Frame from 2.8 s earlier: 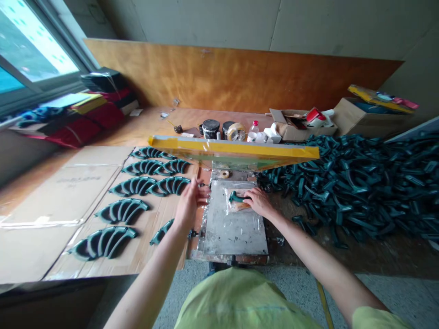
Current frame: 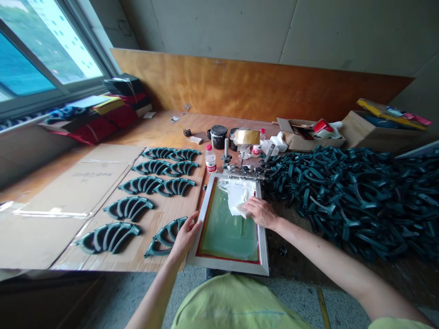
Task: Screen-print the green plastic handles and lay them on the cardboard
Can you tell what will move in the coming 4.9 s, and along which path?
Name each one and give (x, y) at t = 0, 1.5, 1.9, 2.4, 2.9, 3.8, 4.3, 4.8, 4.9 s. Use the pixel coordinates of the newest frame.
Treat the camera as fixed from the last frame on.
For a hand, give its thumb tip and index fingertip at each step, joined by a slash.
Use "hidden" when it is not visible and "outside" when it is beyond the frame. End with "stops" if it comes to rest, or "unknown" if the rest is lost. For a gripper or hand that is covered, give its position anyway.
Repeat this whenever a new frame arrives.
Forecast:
screen-printing frame with yellow edge: (231, 224) (249, 165) (249, 165) (249, 165) (249, 165) (249, 165) (249, 165) (235, 211) (233, 221)
small squeegee: (244, 209) hidden hidden hidden hidden hidden hidden (245, 172) (245, 172)
green plastic handle: (156, 250) (156, 250) (156, 250) (154, 253) (158, 225) (154, 216) stops
green plastic handle: hidden (185, 239) (152, 263) (148, 263) (150, 231) (148, 220) stops
nested bunch of green plastic handles: (171, 234) (171, 234) (171, 234) (173, 234) (182, 214) (173, 208) stops
green plastic handle: hidden hidden hidden hidden hidden (295, 195) (246, 205) hidden hidden
left hand: (201, 220)/(198, 213) (181, 234)/(185, 242) (151, 259)/(164, 265) (179, 236)/(167, 240) (185, 224)/(173, 224) (178, 223)/(174, 222) (187, 172)/(187, 169) (189, 192)/(198, 196) (197, 210)/(199, 207)
right hand: (248, 207)/(242, 208) (255, 221)/(251, 216) (277, 219)/(275, 216) (279, 221)/(276, 218) (290, 221)/(287, 220) (291, 206)/(287, 205) (247, 208)/(241, 205) (267, 192)/(261, 184) (262, 187)/(258, 177)

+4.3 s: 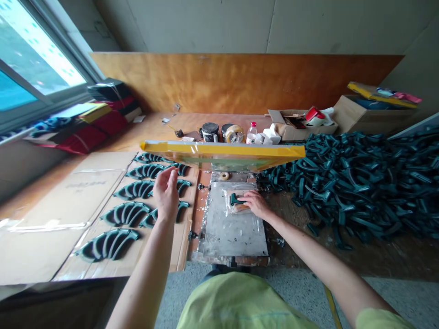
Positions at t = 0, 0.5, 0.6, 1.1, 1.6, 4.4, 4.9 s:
screen-printing frame with yellow edge: (226, 156) (226, 207) (222, 217) (225, 217) (225, 217) (221, 177) (225, 217)
small squeegee: hidden (235, 167) (235, 167) (232, 194) (233, 200) (234, 158) (232, 174)
green plastic handle: (238, 199) hidden hidden hidden hidden (164, 235) (164, 235)
left hand: (174, 172)/(176, 170) (178, 192)/(189, 195) (189, 209)/(193, 206) (198, 220)/(198, 213) (198, 219)/(198, 214) (171, 165)/(186, 172) (198, 219)/(195, 212)
right hand: (242, 202)/(237, 200) (261, 185)/(255, 178) (255, 180)/(251, 171) (241, 196)/(238, 197) (243, 201)/(236, 202) (240, 204)/(237, 200) (237, 180)/(234, 172)

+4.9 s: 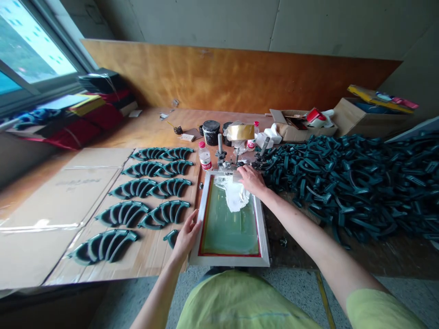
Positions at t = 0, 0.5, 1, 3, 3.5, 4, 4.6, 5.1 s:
screen-printing frame with yellow edge: (231, 219) (230, 219) (231, 220) (240, 159) (231, 220) (231, 220) (231, 221) (238, 160)
small squeegee: (239, 175) (244, 194) (239, 174) hidden (240, 174) (246, 197) (238, 172) hidden
left hand: (202, 220)/(197, 212) (201, 220)/(199, 215) (197, 217)/(193, 207) (174, 156)/(192, 161) (200, 222)/(194, 212) unknown
right hand: (240, 181)/(238, 172) (247, 198)/(243, 201) (240, 180)/(233, 165) (243, 206)/(238, 200) (244, 178)/(241, 169) (248, 199)/(246, 203) (241, 176)/(236, 162) (249, 201)/(248, 193)

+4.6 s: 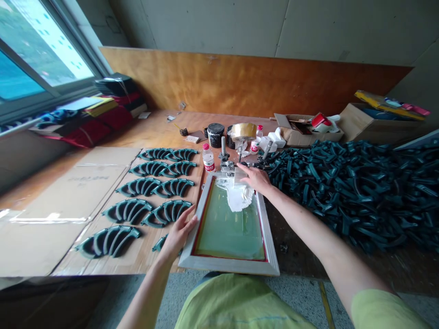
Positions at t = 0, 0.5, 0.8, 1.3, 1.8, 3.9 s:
screen-printing frame with yellow edge: (231, 222) (239, 163) (236, 161) (236, 161) (236, 161) (231, 221)
small squeegee: (240, 175) hidden hidden hidden hidden (244, 205)
green plastic handle: hidden (242, 203) (222, 220) (154, 261) hidden (159, 248)
left hand: (196, 215)/(197, 208) (183, 160)/(195, 165) (221, 219)/(225, 224) (155, 257)/(160, 267) unknown
right hand: (243, 178)/(239, 165) (250, 204)/(250, 196) (232, 223)/(232, 221) (301, 185)/(293, 181) (280, 188)/(278, 182) (251, 204)/(246, 208)

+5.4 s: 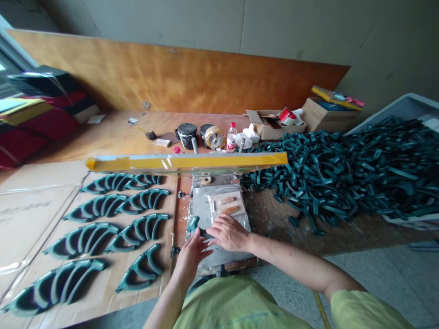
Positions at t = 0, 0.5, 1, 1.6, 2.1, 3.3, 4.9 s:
screen-printing frame with yellow edge: (195, 165) (195, 165) (195, 165) (195, 165) (207, 221) (212, 227) (225, 159)
small squeegee: hidden hidden hidden hidden (213, 171) (217, 190) hidden
green plastic handle: (199, 228) (115, 305) (121, 283) (117, 286) (112, 289) stops
green plastic handle: hidden (266, 179) (266, 171) (221, 205) hidden hidden (103, 309)
left hand: (198, 229)/(205, 235) (120, 299)/(127, 305) (122, 281)/(129, 288) (137, 208)/(143, 209) (157, 212)/(172, 210) (178, 230)/(176, 222) (105, 298)/(122, 307)
right hand: (213, 230)/(214, 227) (263, 182)/(263, 176) (261, 172)/(264, 167) (227, 207)/(220, 206) unknown

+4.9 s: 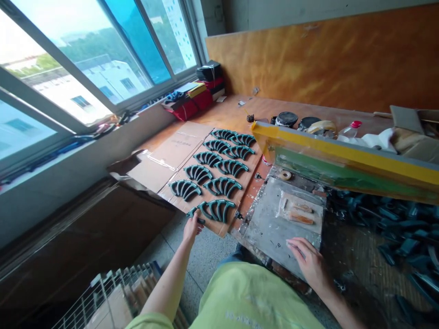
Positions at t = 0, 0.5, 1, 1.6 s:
green plastic handle: (228, 210) (228, 210) (221, 207) (217, 207)
green plastic handle: (220, 210) (220, 210) (213, 207) (211, 205)
green plastic handle: (213, 210) (213, 210) (203, 205) (202, 202)
green plastic handle: (204, 211) (204, 211) (197, 207) (197, 202)
green plastic handle: (195, 216) (195, 214) (193, 215) (197, 205)
right hand: (291, 247)/(285, 243) (228, 252)/(222, 244) (215, 217)/(220, 214) (212, 220)/(218, 212)

